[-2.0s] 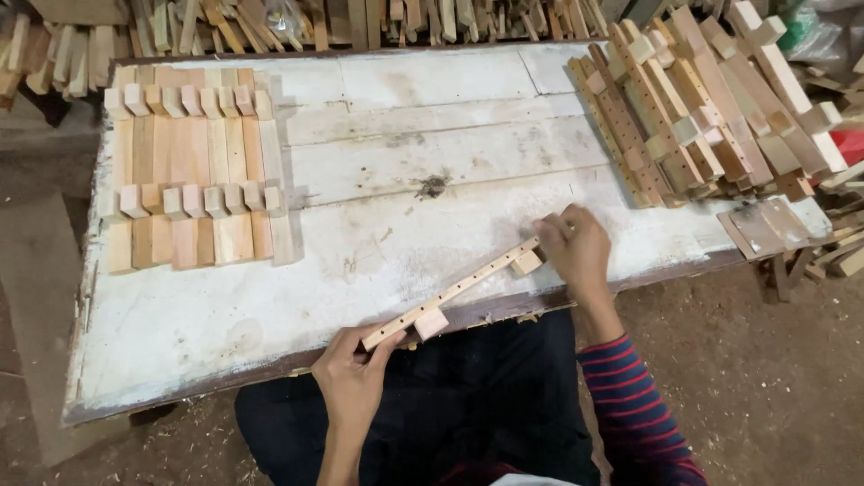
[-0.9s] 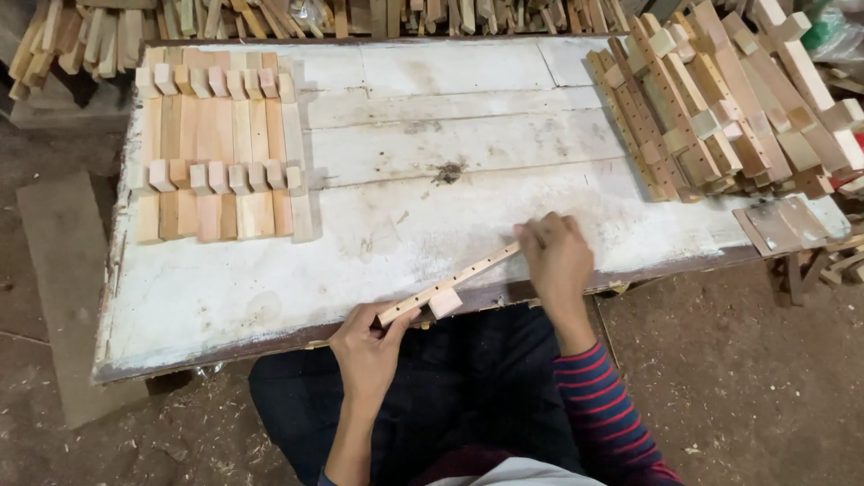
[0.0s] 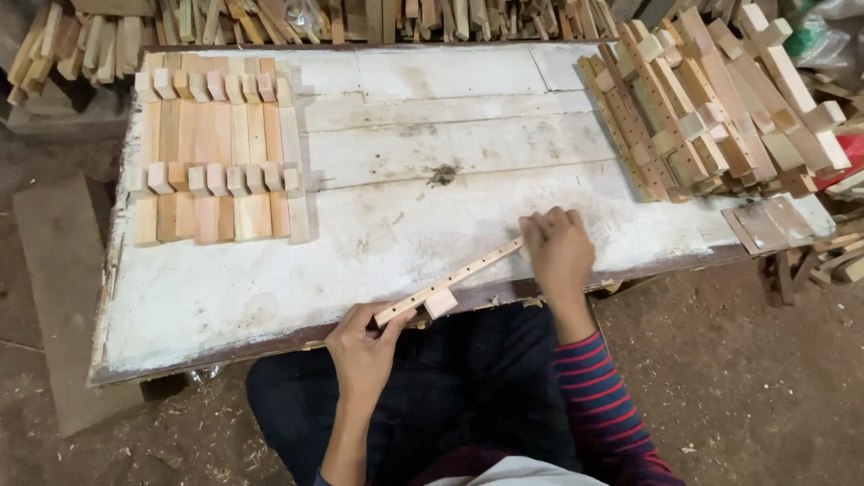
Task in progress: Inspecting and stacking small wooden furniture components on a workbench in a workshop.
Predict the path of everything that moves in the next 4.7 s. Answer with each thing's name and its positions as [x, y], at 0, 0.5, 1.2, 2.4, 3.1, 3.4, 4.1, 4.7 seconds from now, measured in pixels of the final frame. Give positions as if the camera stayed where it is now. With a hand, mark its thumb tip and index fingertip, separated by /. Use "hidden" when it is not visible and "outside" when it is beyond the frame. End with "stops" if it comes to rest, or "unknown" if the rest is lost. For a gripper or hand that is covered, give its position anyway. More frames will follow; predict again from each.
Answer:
drilled wooden rail with two blocks: [468, 271] [477, 276] [498, 275] [487, 277] [480, 285] [484, 282] [489, 277] [490, 278]
small flat sanding piece: [540, 228] [575, 217] [585, 219] [519, 251] [495, 265] [484, 272] [583, 227] [582, 226]
left hand: [411, 312]/[395, 302] [414, 315]/[405, 301] [437, 322]/[430, 312] [421, 320]/[414, 309] [418, 325]/[410, 317] [418, 328]/[410, 319] [418, 324]/[408, 316] [419, 320]/[410, 313]
right hand: [524, 219]/[541, 228] [559, 211]/[582, 230] [571, 212]/[593, 233] [501, 240]/[517, 260] [479, 255]/[502, 264] [464, 264]/[469, 271] [572, 218]/[588, 239] [570, 217]/[587, 239]

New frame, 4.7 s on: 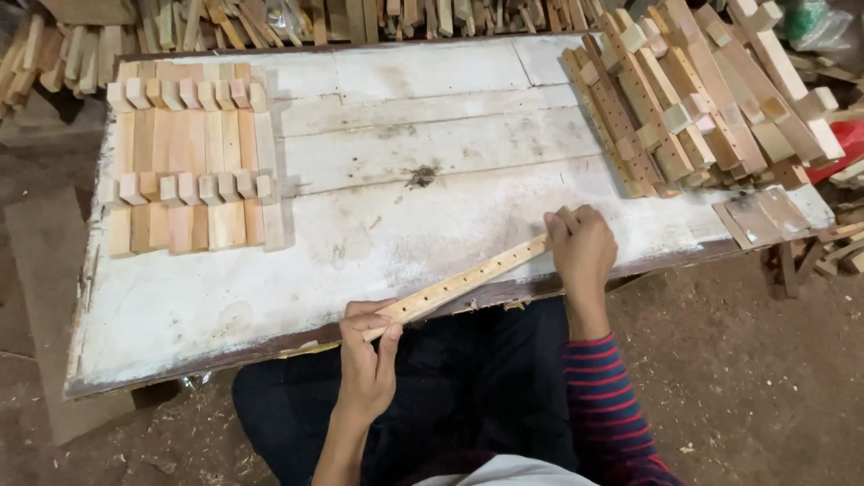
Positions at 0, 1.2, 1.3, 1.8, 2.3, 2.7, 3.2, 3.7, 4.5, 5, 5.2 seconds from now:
drilled wooden rail with two blocks: [463, 282] [464, 280] [452, 276] [532, 110] [497, 247] [476, 307] [474, 305] [470, 304] [466, 294] [465, 290] [465, 284]
small flat sanding piece: [563, 224] [511, 244] [548, 230] [558, 170] [541, 247] [509, 273] [529, 239] [541, 220] [534, 223] [542, 221] [549, 215]
left hand: [391, 327]/[382, 320] [390, 326]/[381, 319] [387, 311]/[377, 302] [439, 219]/[382, 163] [465, 325]/[473, 308] [445, 358]/[455, 355] [442, 354]/[448, 356] [437, 352]/[446, 351] [430, 346]/[427, 332] [422, 341]/[427, 322] [420, 334]/[421, 311]
right hand: [551, 216]/[569, 237] [491, 237]/[501, 241] [519, 240]/[528, 223] [520, 166]/[534, 173] [512, 238]/[553, 269] [490, 268]/[509, 281] [513, 230]/[526, 248] [529, 209]/[544, 229] [520, 222]/[538, 233] [528, 219]/[546, 230] [531, 208]/[554, 222]

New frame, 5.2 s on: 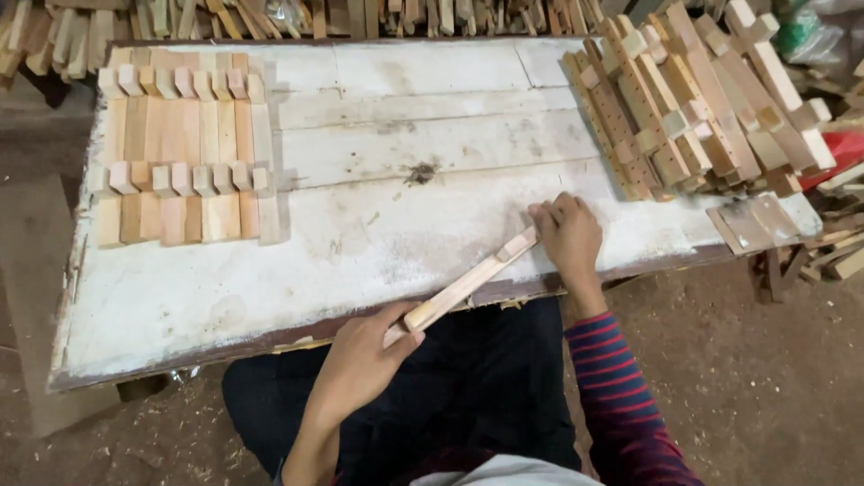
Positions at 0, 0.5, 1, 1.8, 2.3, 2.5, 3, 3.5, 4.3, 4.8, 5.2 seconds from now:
drilled wooden rail with two blocks: [467, 283] [465, 284] [468, 284] [478, 284] [470, 294] [474, 293] [476, 289] [488, 290] [482, 293] [487, 279] [484, 282]
small flat sanding piece: [551, 216] [540, 229] [551, 218] [558, 223] [499, 270] [547, 234] [531, 247] [575, 231] [582, 227] [555, 233] [530, 250]
left hand: [421, 332]/[421, 309] [420, 330]/[422, 300] [422, 333]/[421, 299] [409, 333]/[423, 307] [411, 336]/[423, 314] [412, 338]/[424, 316] [410, 333]/[426, 317] [401, 321]/[434, 323] [409, 340]/[417, 309] [452, 315]/[427, 300] [453, 316]/[429, 302]
right hand: [533, 208]/[555, 224] [517, 222]/[543, 239] [533, 211]/[553, 226] [539, 218]/[563, 234] [474, 264]/[499, 280] [529, 226]/[552, 249] [510, 241]/[543, 262] [555, 226]/[589, 248] [570, 218]/[594, 252] [539, 227]/[550, 240] [510, 243]/[520, 254]

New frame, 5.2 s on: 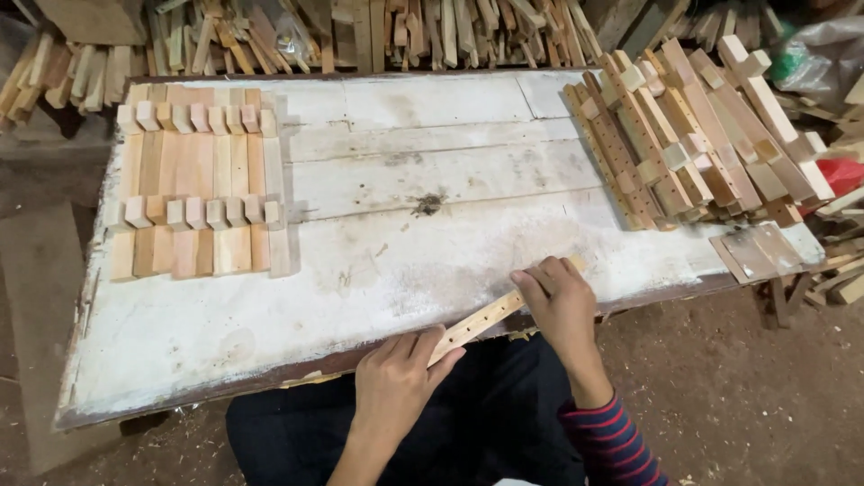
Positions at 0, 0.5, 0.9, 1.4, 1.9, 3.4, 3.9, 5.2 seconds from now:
drilled wooden rail with two blocks: [491, 315] [494, 314] [498, 318] [499, 323] [492, 323] [494, 308] [491, 294] [485, 301]
small flat sanding piece: [536, 281] [576, 256] [576, 257] [578, 256] [545, 265] [577, 262] [598, 246] [542, 274]
left hand: [461, 349]/[437, 335] [463, 355]/[438, 336] [462, 361]/[442, 340] [467, 366]/[439, 348] [465, 360]/[440, 342] [458, 344]/[432, 330] [449, 338]/[435, 329] [453, 333]/[443, 328]
right hand: [516, 275]/[526, 285] [558, 248]/[578, 270] [558, 252]/[576, 263] [561, 252]/[577, 258] [528, 262]/[542, 268] [554, 254]/[565, 271] [579, 234]/[606, 262] [519, 270]/[543, 291]

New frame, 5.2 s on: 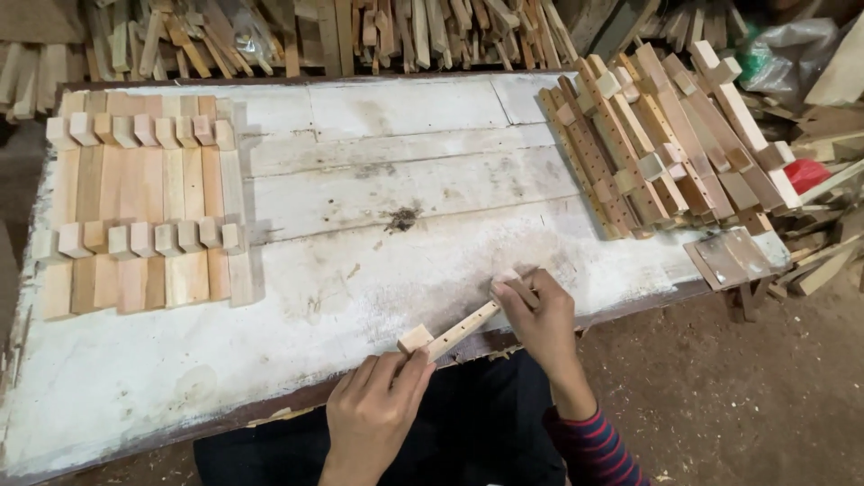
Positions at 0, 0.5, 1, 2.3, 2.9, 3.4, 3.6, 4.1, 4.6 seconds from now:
drilled wooden rail with two blocks: [466, 325] [474, 320] [469, 318] [462, 307] [459, 309] [460, 294] stops
small flat sanding piece: [522, 289] [601, 263] [539, 265] [509, 291] [523, 268] [474, 327] [452, 354] [458, 352] [471, 338]
left hand: [433, 360]/[422, 357] [439, 359]/[417, 354] [434, 367]/[407, 349] [413, 377]/[401, 393] [409, 371]/[400, 386] [408, 348]/[407, 361] [417, 344]/[409, 357] [421, 344]/[411, 354] [420, 345]/[413, 351]
right hand: [500, 286]/[525, 306] [586, 245]/[615, 284] [517, 254]/[540, 279] [493, 287]/[514, 304] [511, 258]/[533, 282] [454, 323]/[476, 339] [433, 353]/[460, 362] [442, 351]/[471, 361] [451, 334]/[489, 351]

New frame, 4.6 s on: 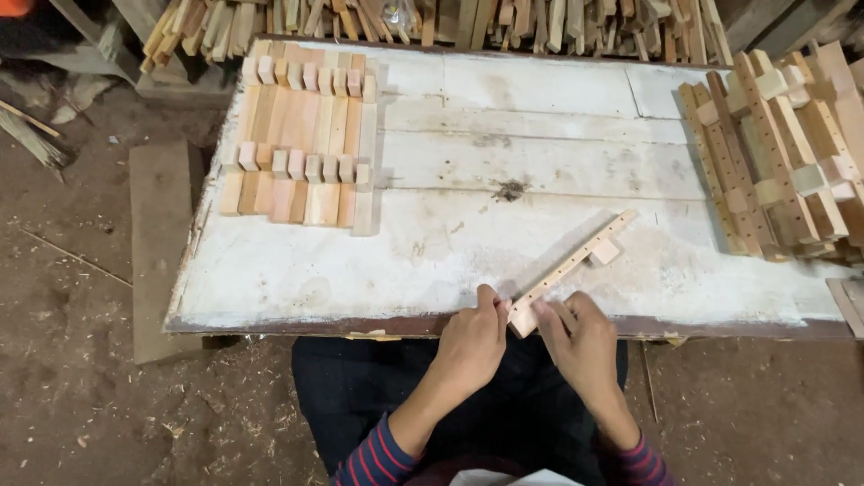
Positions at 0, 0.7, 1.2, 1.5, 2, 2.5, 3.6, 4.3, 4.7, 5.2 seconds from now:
drilled wooden rail with two blocks: [564, 267] [567, 267] [591, 284] [501, 262] [237, 98] [235, 93] [366, 68] stops
small flat sanding piece: [559, 315] [571, 310] [595, 337] [541, 296] [296, 110] hidden hidden hidden hidden hidden
left hand: [508, 308]/[499, 313] [513, 308]/[502, 316] [548, 329]/[546, 352] [509, 344]/[493, 307] [271, 190]/[255, 191] [256, 171]/[240, 155] [780, 193]/[783, 196] outside outside outside
right hand: [540, 306]/[574, 331] [553, 300]/[574, 315] [586, 304]/[565, 303] [525, 264]/[531, 289] [274, 123]/[288, 126] [262, 120]/[273, 128] outside outside outside outside

